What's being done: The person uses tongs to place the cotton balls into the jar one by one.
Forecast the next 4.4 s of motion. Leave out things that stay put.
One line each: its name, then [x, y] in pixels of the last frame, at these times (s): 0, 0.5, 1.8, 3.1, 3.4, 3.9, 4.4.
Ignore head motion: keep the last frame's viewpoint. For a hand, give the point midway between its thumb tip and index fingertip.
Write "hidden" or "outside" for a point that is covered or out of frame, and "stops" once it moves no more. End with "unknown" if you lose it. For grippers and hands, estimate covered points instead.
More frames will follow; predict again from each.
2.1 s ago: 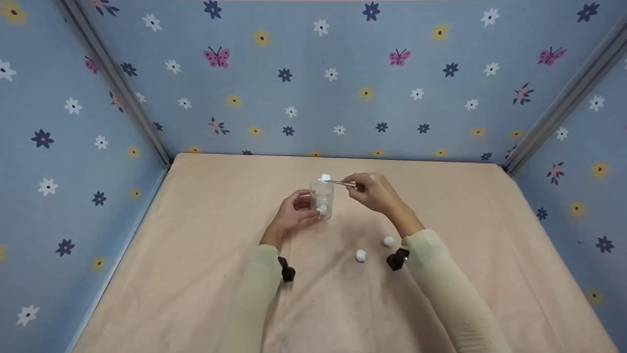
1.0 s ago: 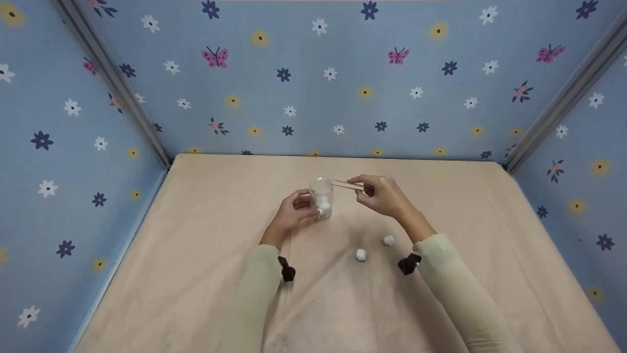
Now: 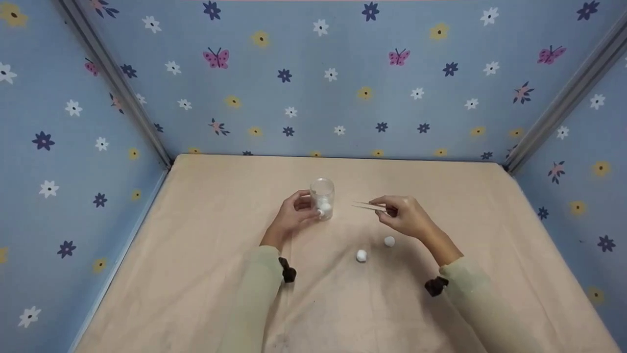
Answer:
metal tongs: [373, 207] [377, 220] [378, 253] [380, 250] [383, 245] [385, 234] [384, 223]
white cotton ball: [362, 256] [362, 256] [362, 256] [362, 254] [364, 248] [368, 235] [365, 224]
right hand: [366, 204] [370, 217] [372, 250] [372, 248] [375, 242] [379, 231] [379, 221]

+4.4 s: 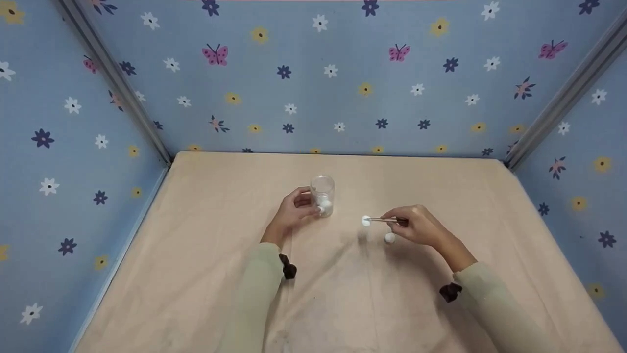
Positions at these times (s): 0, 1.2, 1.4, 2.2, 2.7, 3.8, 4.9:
metal tongs: [384, 220] [375, 195] [372, 192] [354, 183] [344, 179] [348, 178] [372, 187]
white cotton ball: [365, 221] [356, 194] [353, 190] [334, 180] [325, 177] hidden hidden
right hand: [379, 217] [368, 193] [364, 189] [348, 180] [338, 177] [342, 176] [366, 185]

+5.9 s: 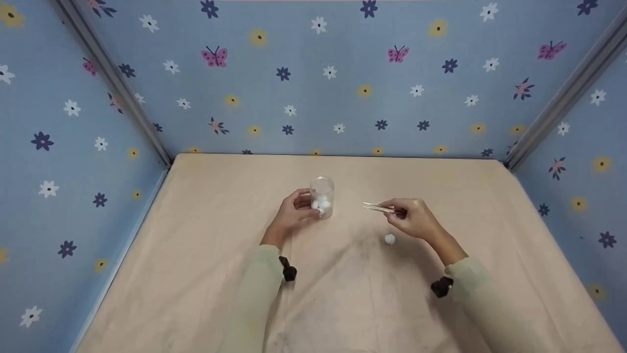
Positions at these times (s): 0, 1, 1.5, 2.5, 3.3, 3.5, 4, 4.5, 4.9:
metal tongs: [383, 209] [400, 231] [411, 235] [408, 239] [409, 239] [408, 238] [409, 235] [411, 221] [410, 213]
white cotton ball: [390, 238] [390, 238] [390, 238] [390, 238] [389, 240] [389, 240] [390, 237] [392, 220] [390, 213]
right hand: [377, 206] [392, 228] [403, 232] [399, 237] [400, 238] [400, 238] [401, 234] [405, 219] [404, 212]

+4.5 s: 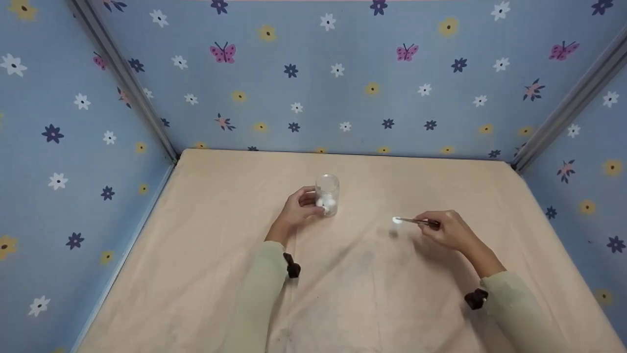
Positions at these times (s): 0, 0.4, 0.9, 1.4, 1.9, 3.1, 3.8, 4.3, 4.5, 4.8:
metal tongs: [416, 221] [415, 213] [410, 204] [401, 195] [389, 187] [349, 175] [347, 175] [350, 175] [354, 175] [365, 175]
white cotton ball: [397, 220] [395, 212] [390, 202] [381, 193] [369, 185] [330, 173] hidden hidden hidden hidden
right hand: [410, 219] [410, 211] [403, 202] [395, 194] [382, 185] [345, 173] [342, 172] [345, 172] [350, 173] [359, 174]

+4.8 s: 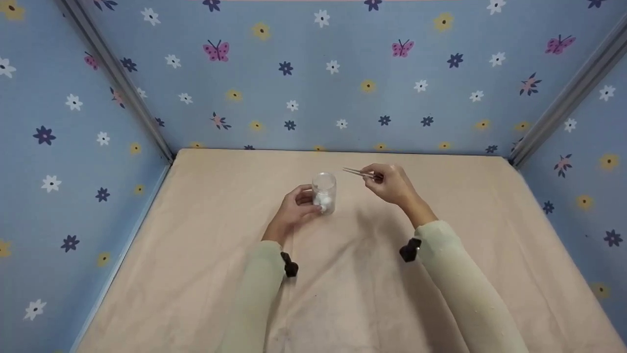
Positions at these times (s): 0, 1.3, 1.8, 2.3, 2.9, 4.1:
metal tongs: [362, 173] [384, 177] [387, 188] [386, 198] [387, 207] [387, 220]
right hand: [355, 172] [377, 177] [377, 185] [376, 192] [377, 200] [375, 209]

